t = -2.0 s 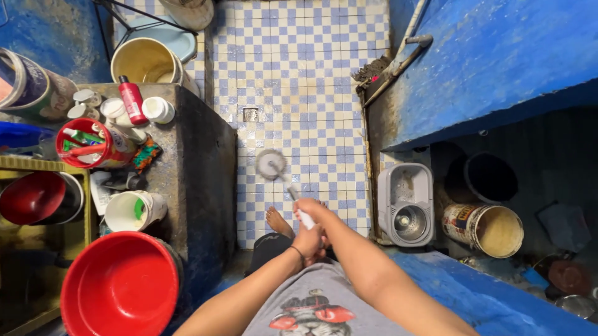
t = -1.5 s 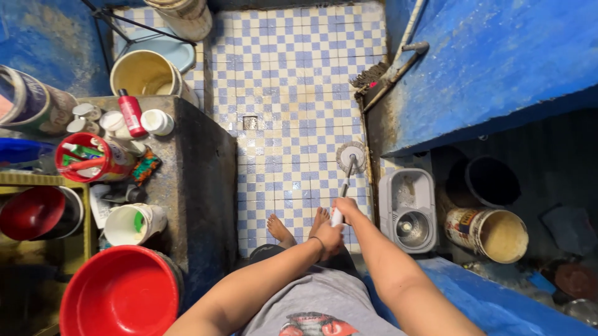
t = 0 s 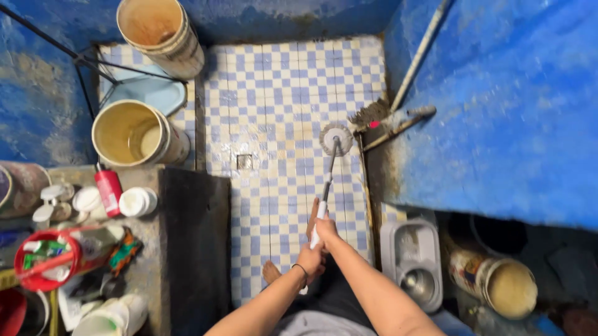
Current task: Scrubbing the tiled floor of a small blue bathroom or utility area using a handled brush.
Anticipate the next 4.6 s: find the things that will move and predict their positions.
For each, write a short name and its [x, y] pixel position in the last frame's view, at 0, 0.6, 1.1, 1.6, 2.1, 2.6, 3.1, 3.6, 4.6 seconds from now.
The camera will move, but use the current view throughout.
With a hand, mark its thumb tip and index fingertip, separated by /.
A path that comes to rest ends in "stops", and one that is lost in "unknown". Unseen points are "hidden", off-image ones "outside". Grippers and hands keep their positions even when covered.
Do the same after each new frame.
round-headed spin mop with grey and white handle: [329, 179] [328, 119] [271, 127] [231, 111] [189, 104] [193, 103] [205, 69] [249, 114] [313, 92]
left hand: [320, 237]/[319, 244] [312, 173]/[318, 184] [288, 183]/[294, 190] [233, 164]/[238, 175] [199, 143]/[207, 146] [201, 153]/[214, 164] [216, 104]/[226, 115] [256, 173]/[267, 182] [288, 137]/[286, 155]
right hand: [314, 214]/[315, 214] [315, 163]/[319, 158] [274, 177]/[284, 164] [235, 164]/[249, 148] [208, 148]/[214, 144] [207, 151]/[215, 140] [218, 105]/[227, 99] [250, 158]/[252, 155] [289, 138]/[288, 142]

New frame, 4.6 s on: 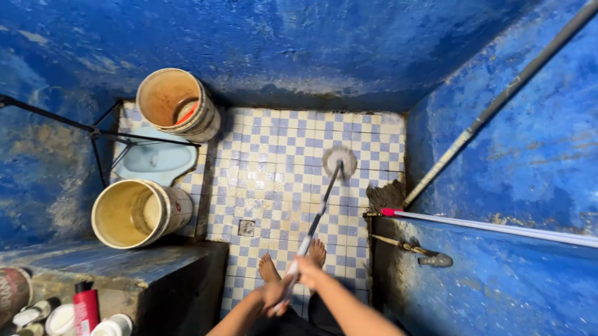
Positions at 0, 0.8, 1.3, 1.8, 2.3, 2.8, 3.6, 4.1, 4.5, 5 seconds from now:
round-headed spin mop with grey and white handle: [321, 210] [306, 230] [348, 165] [340, 181] [341, 145] [338, 136] [364, 154] [361, 185] [348, 205] [309, 250]
left hand: [291, 274]/[287, 300] [276, 311]/[278, 307] [333, 220]/[334, 233] [301, 239]/[296, 251] [312, 186]/[306, 201] [307, 152]/[303, 170] [336, 176]/[336, 189] [324, 218]/[319, 232] [318, 244]/[315, 258] [289, 289]/[285, 303]
right hand: [293, 254]/[291, 259] [278, 275]/[279, 280] [328, 195]/[335, 192] [308, 207]/[312, 208] [309, 177]/[301, 188] [320, 161]/[308, 167] [338, 172]/[333, 182] [321, 208]/[315, 213] [311, 231]/[307, 242] [280, 269]/[281, 280]

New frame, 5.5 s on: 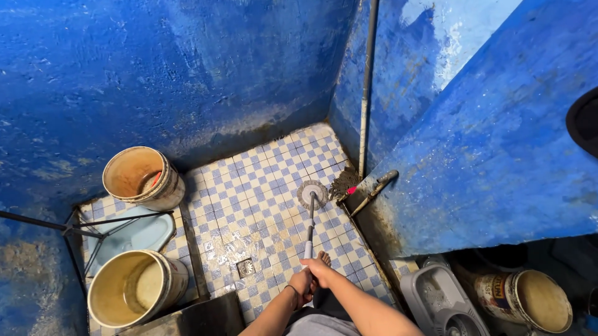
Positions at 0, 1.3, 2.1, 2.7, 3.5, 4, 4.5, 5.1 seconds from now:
round-headed spin mop with grey and white handle: [311, 224] [290, 174] [271, 203] [258, 231] [256, 237] [230, 183] [240, 232] [228, 239]
left hand: [310, 265]/[313, 277] [292, 201]/[303, 210] [285, 202]/[298, 206] [267, 252]/[280, 257] [282, 276]/[297, 282] [250, 220]/[262, 221] unknown
right hand: [301, 260]/[301, 269] [294, 222]/[296, 226] [299, 246]/[301, 247] [275, 272]/[271, 249] [271, 275]/[269, 259] [243, 216]/[245, 211] [258, 282]/[258, 253] [262, 280]/[255, 251]

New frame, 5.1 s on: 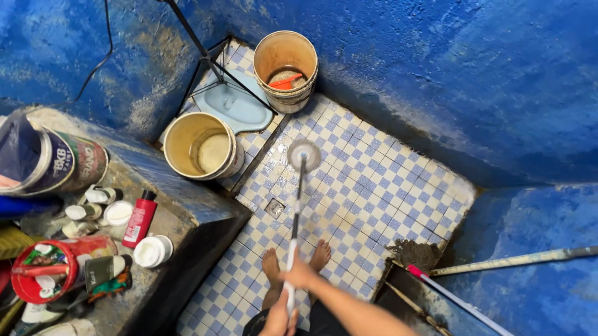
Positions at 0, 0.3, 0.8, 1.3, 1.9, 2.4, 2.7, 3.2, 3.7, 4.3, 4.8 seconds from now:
round-headed spin mop with grey and white handle: [297, 208] [296, 187] [270, 223] [273, 243] [349, 289] [392, 236] [395, 237] [413, 215] [347, 248] [448, 236] [383, 261]
left hand: [284, 286]/[295, 307] [287, 258]/[297, 280] [265, 296]/[275, 321] [279, 311]/[288, 327] outside [370, 291]/[371, 306] [357, 302]/[348, 321] [383, 276]/[380, 288] [291, 298]/[286, 302] [404, 265]/[399, 274] [315, 293]/[309, 299]
right hand: [282, 271]/[302, 240] [285, 240]/[299, 219] [261, 282]/[274, 255] [273, 291]/[277, 273] [319, 329]/[326, 313] [363, 263]/[366, 258] [349, 272]/[363, 264] [374, 245]/[379, 244] [299, 263]/[308, 263] [402, 241]/[406, 241] [327, 270]/[338, 272]

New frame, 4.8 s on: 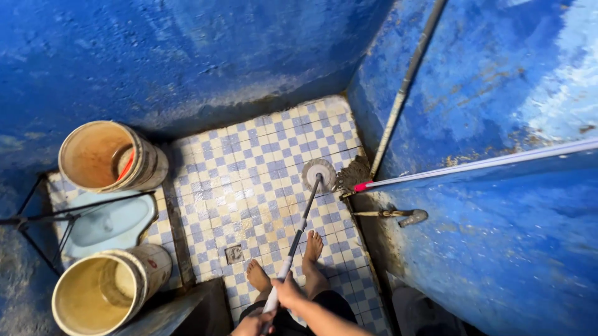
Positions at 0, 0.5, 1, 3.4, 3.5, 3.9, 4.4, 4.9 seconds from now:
round-headed spin mop with grey and white handle: [303, 226] [334, 165] [300, 196] [252, 188] [250, 182] [241, 169] [258, 182] [280, 219]
left hand: [275, 305]/[277, 313] [322, 221]/[326, 238] [282, 250]/[281, 250] unknown
right hand: [275, 277]/[288, 266] [314, 205]/[316, 206] [273, 236]/[276, 240] [252, 222]/[254, 225] [250, 208]/[251, 211] [240, 208]/[241, 207] [263, 219]/[266, 221] [287, 266]/[292, 260]

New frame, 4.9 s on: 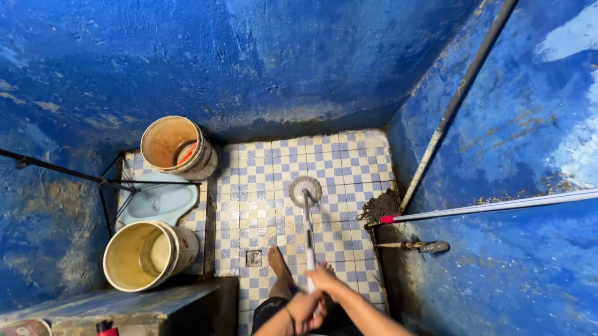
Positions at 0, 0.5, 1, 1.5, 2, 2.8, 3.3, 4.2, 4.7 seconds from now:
round-headed spin mop with grey and white handle: [308, 227] [307, 196] [274, 275] [220, 257] [226, 282] [295, 220] [344, 228] [316, 197] [324, 191]
left hand: [325, 293]/[322, 299] [322, 243]/[325, 248] outside [244, 309]/[242, 319] outside [336, 281]/[337, 287] [348, 308]/[345, 316] [299, 251]/[296, 256] [300, 248]/[298, 249]
right hand: [305, 273]/[310, 269] [304, 229]/[305, 231] outside/[281, 317] [227, 304]/[231, 287] outside/[244, 314] [311, 265]/[314, 247] [329, 277]/[331, 268] [297, 228]/[300, 225] [297, 226]/[296, 230]

